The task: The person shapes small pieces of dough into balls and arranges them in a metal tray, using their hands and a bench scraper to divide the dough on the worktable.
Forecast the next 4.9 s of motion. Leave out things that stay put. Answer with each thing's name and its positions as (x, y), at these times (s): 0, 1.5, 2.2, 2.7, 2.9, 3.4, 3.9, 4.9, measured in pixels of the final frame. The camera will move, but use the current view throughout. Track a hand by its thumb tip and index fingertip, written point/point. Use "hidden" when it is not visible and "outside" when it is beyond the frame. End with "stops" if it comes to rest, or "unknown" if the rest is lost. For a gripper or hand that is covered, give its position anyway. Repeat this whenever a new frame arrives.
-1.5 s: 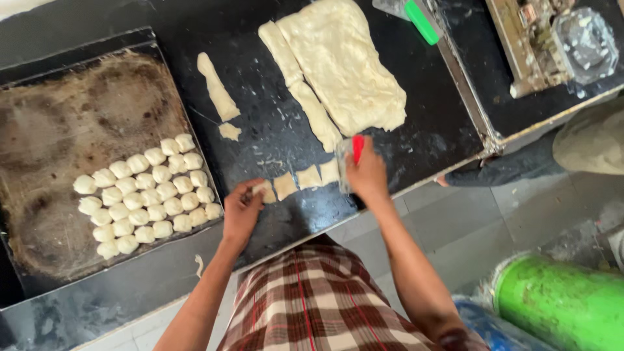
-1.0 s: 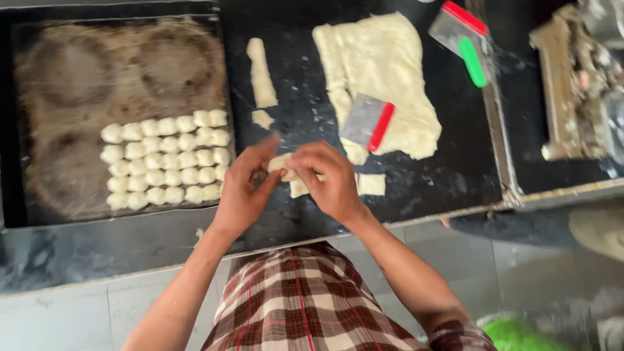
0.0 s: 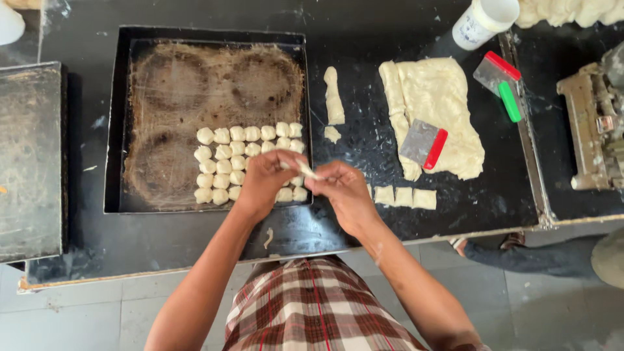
small dough piece: (306, 170) (194, 197) (296, 195) (323, 174) (300, 166) (258, 204) (199, 200) (199, 200)
small dough piece: (367, 193) (367, 193) (367, 193) (367, 193) (367, 193) (367, 193) (367, 193) (341, 170)
left hand: (299, 172)/(298, 166) (195, 200)/(196, 189) (292, 191)/(299, 181) (329, 178)/(330, 163) (305, 169)/(303, 151) (254, 209)/(265, 187) (162, 184)/(155, 168) (326, 175)/(336, 163)
right hand: (313, 186)/(314, 181) (235, 200)/(224, 186) (294, 207)/(299, 183) (333, 197)/(339, 192) (345, 195)/(355, 168) (258, 199)/(259, 174) (198, 206)/(181, 192) (341, 192)/(334, 175)

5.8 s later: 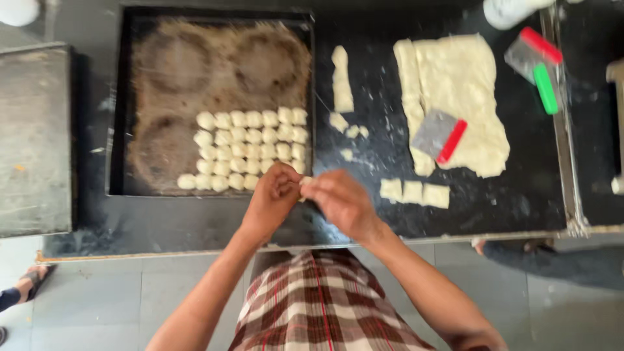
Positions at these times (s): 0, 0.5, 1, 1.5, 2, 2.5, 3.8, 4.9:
small dough piece: (305, 185) (184, 174) (188, 161) (185, 157) stops
small dough piece: (391, 189) (391, 189) (391, 189) (351, 161) (295, 146) (323, 152) (178, 151) (185, 144)
small dough piece: (412, 192) (412, 192) (412, 192) (412, 192) (412, 192) (412, 192) (412, 192) (327, 164)
left hand: (305, 184)/(300, 170) (204, 181)/(207, 160) (193, 164)/(194, 154) (290, 179)/(300, 156) (292, 143)/(298, 129) (318, 158)/(327, 141) (134, 167)/(132, 159) (307, 179)/(315, 146)
right hand: (312, 193)/(307, 185) (211, 183)/(206, 154) (247, 172)/(242, 157) (358, 171)/(363, 150) (316, 155)/(314, 148) (330, 172)/(327, 152) (189, 157)/(179, 144) (340, 172)/(344, 145)

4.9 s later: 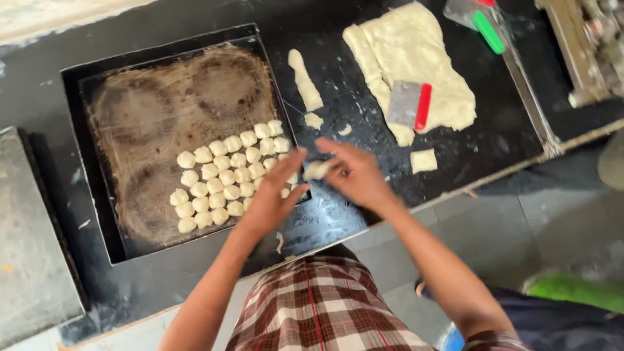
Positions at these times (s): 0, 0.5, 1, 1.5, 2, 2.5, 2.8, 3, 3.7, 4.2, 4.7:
small dough piece: (317, 171) (305, 169) (301, 174) (259, 192) (139, 177) (181, 175) stops
small dough piece: (423, 161) (423, 161) (423, 161) (423, 161) (423, 161) (423, 161) (433, 137) (338, 165) (312, 168) (294, 174) (239, 173)
left hand: (304, 190)/(302, 158) (296, 189)/(296, 178) (296, 181)/(301, 162) (256, 197)/(263, 175) (118, 218)/(75, 199) (204, 179)/(182, 153) (286, 168)/(288, 149) (335, 177)/(337, 146) (310, 167)/(306, 159) (293, 176)/(286, 168) (246, 179)/(224, 163)
right hand: (330, 174)/(326, 149) (313, 168)/(313, 160) (312, 169)/(311, 159) (265, 190)/(257, 180) (149, 189)/(128, 173) (377, 179)/(375, 168) (432, 141)/(429, 129) (351, 163)/(343, 154) (338, 199)/(335, 189) (310, 180)/(302, 172) (306, 193)/(308, 171)

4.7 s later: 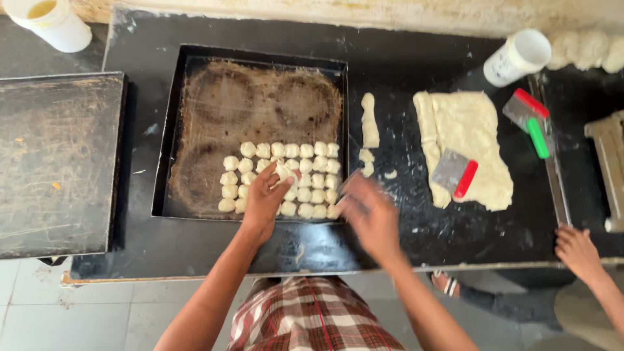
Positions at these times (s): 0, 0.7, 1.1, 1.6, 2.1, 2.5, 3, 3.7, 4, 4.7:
red-handled bench scraper: (454, 174) (454, 174) (454, 174) (454, 174) (476, 145) (510, 128) (510, 128) (510, 128) (501, 125) (437, 184)
small dough piece: (286, 173) (269, 200) (258, 177) (247, 154) (249, 141) stops
long dough strip: (434, 175) (434, 175) (434, 175) (434, 175) (434, 175) (455, 163) (436, 206) (438, 209) (433, 210) (438, 214)
left hand: (291, 180)/(275, 161) (265, 203)/(279, 185) (180, 178)/(183, 142) (255, 171)/(241, 140) (330, 184)/(334, 154) (404, 213)/(415, 188) (423, 215)/(422, 198) (390, 214)/(398, 201) (382, 218)/(383, 206) (386, 223)/(388, 205)
right hand: (342, 210)/(350, 192) (278, 200)/(280, 183) (228, 191)/(214, 170) (342, 192)/(345, 180) (479, 165)/(475, 145) (435, 153)/(447, 151) (445, 212)/(435, 194) (426, 220)/(413, 201) (498, 129)/(547, 109) (434, 184)/(446, 175)

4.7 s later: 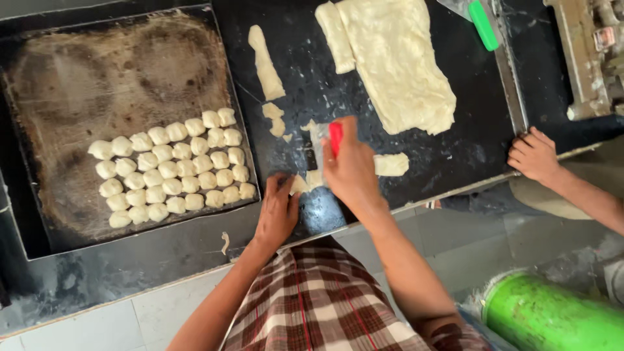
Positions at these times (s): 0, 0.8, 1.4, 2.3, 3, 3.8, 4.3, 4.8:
red-handled bench scraper: (326, 142) (380, 143) (394, 93) stops
small dough piece: (298, 184) (290, 161) (302, 167) (196, 182) (40, 244) (100, 238) stops
small dough piece: (315, 178) (315, 178) (315, 178) (315, 178) (315, 178) (322, 184) (241, 161) (268, 172)
left hand: (297, 193)/(294, 174) (283, 168)/(289, 152) (292, 169)/(291, 145) (190, 188)/(199, 166) outside (174, 170)/(152, 139) (241, 171)/(240, 148) (270, 190)/(263, 161)
right hand: (328, 142)/(339, 128) (384, 128)/(397, 120) (359, 127)/(363, 106) (215, 204)/(199, 198) (68, 243)/(43, 234) (331, 195)/(322, 180) (296, 147)/(313, 121) (275, 173)/(269, 149)

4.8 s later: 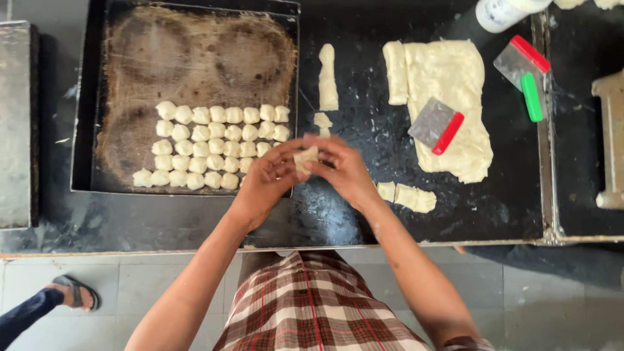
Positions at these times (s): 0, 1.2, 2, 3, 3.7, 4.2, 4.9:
small dough piece: (305, 159) (126, 170) (164, 157) (164, 167) stops
small dough piece: (386, 191) (386, 191) (386, 191) (290, 171) (66, 188) (166, 150) (176, 149)
small dough piece: (405, 195) (405, 195) (405, 195) (405, 195) (405, 195) (405, 195) (298, 140)
small dough scrap: (325, 133) (325, 133) (325, 133) (325, 133) (325, 133) (325, 133) (344, 143)
left hand: (301, 176)/(302, 149) (110, 166)/(131, 142) (176, 157)/(173, 138) (286, 180)/(283, 171) (39, 215)/(50, 150) (181, 154)/(184, 145) (293, 147)/(296, 131)
right hand: (309, 163)/(309, 140) (136, 176)/(133, 146) (346, 212)/(350, 201) (297, 182)/(292, 176) (156, 187)/(118, 167) (280, 192)/(271, 173) (337, 144)/(347, 133)

